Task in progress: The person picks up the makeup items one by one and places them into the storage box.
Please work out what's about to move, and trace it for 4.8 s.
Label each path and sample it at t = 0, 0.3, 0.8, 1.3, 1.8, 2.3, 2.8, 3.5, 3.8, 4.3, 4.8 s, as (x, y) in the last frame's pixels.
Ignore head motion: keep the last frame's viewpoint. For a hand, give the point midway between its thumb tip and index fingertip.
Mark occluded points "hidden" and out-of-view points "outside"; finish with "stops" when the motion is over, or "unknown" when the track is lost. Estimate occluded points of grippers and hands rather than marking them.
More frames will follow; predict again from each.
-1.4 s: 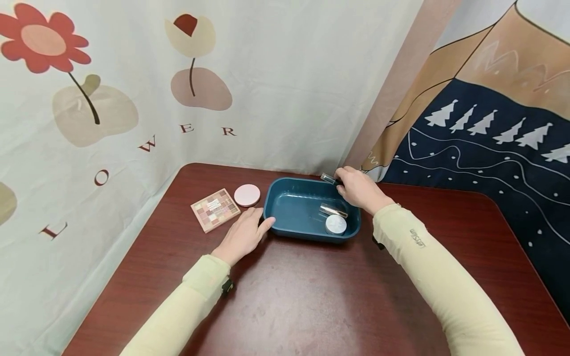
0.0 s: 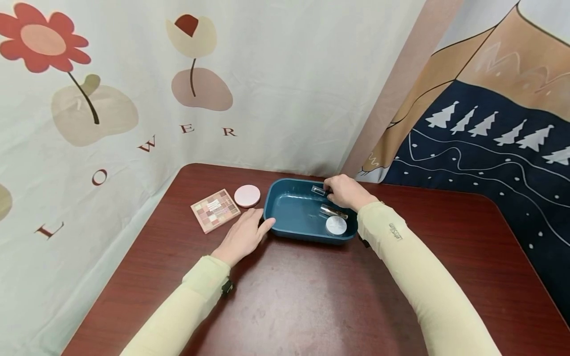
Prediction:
slim black and clear makeup tube: (325, 194) (323, 195) (321, 200) (321, 201) stops
right hand: (318, 194) (317, 195) (316, 199) (316, 200) (316, 201) (317, 202) (318, 202) (325, 196) (329, 196) (337, 196) (350, 206)

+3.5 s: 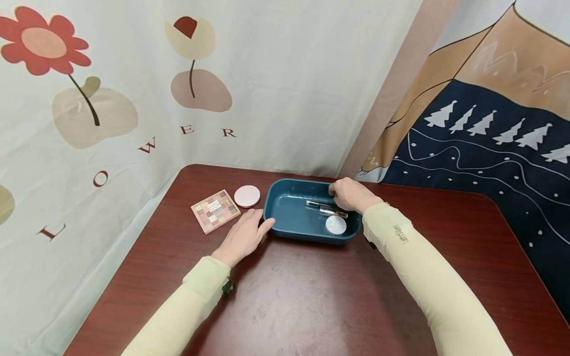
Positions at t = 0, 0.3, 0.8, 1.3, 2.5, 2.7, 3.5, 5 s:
right hand: (325, 196) (328, 196) (337, 196) (349, 206) (349, 218) (350, 218) (350, 226) (347, 229)

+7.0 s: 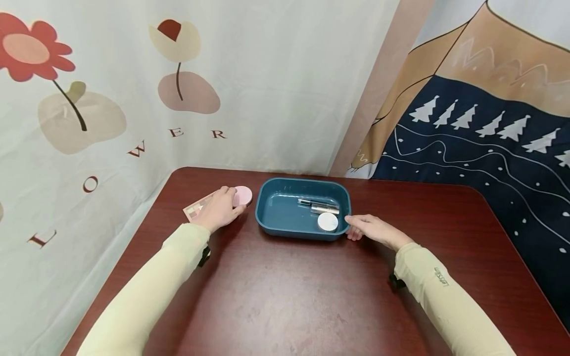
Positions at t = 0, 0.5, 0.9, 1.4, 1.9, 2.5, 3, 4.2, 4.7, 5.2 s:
round pink compact: (240, 196) (240, 196) (240, 196) (240, 195) (241, 195) (240, 193) (244, 190) (246, 184) (250, 181) (258, 183)
left hand: (231, 198) (232, 196) (232, 194) (235, 195) (235, 195) (235, 193) (238, 190) (240, 183) (244, 181) (253, 183)

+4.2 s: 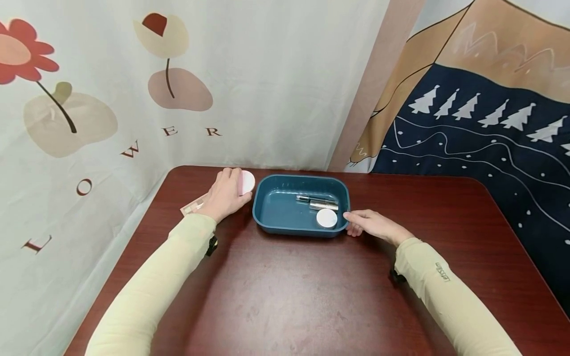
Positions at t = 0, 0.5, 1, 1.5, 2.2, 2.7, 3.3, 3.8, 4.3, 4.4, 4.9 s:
round pink compact: (242, 182) (246, 180) (254, 181) (262, 182) (269, 185) (277, 186) (279, 195) (280, 199) stops
left hand: (236, 181) (240, 179) (250, 181) (257, 183) (264, 186) (272, 188) (275, 197) (276, 200) stops

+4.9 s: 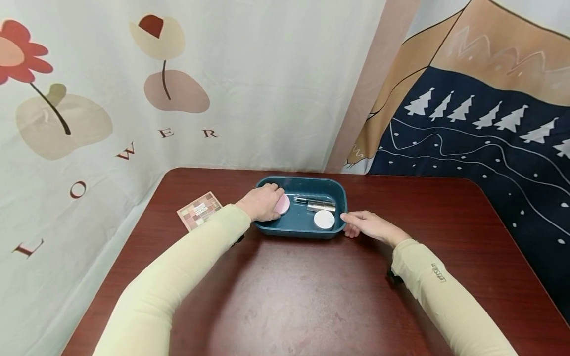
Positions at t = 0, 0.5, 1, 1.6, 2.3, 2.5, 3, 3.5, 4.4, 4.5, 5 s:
left hand: (274, 204) (275, 201) (264, 186) (244, 183) (220, 190) (217, 194) (212, 201) stops

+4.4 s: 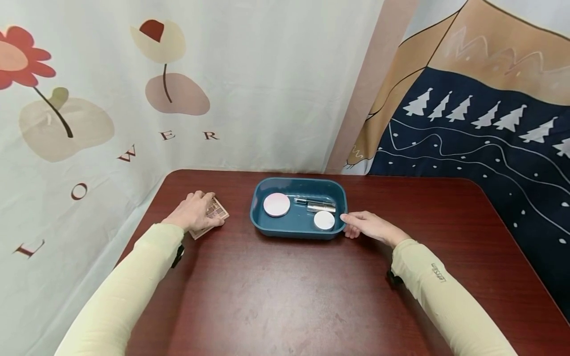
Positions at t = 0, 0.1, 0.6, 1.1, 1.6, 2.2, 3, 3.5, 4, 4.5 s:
eyeshadow palette: (204, 216) (204, 215) (207, 214) (212, 210) (219, 204) (232, 197) (253, 194) (265, 196) (273, 200) (280, 205)
left hand: (210, 208) (209, 208) (211, 205) (217, 200) (225, 195) (239, 189) (264, 188) (274, 191) (282, 196) (289, 202)

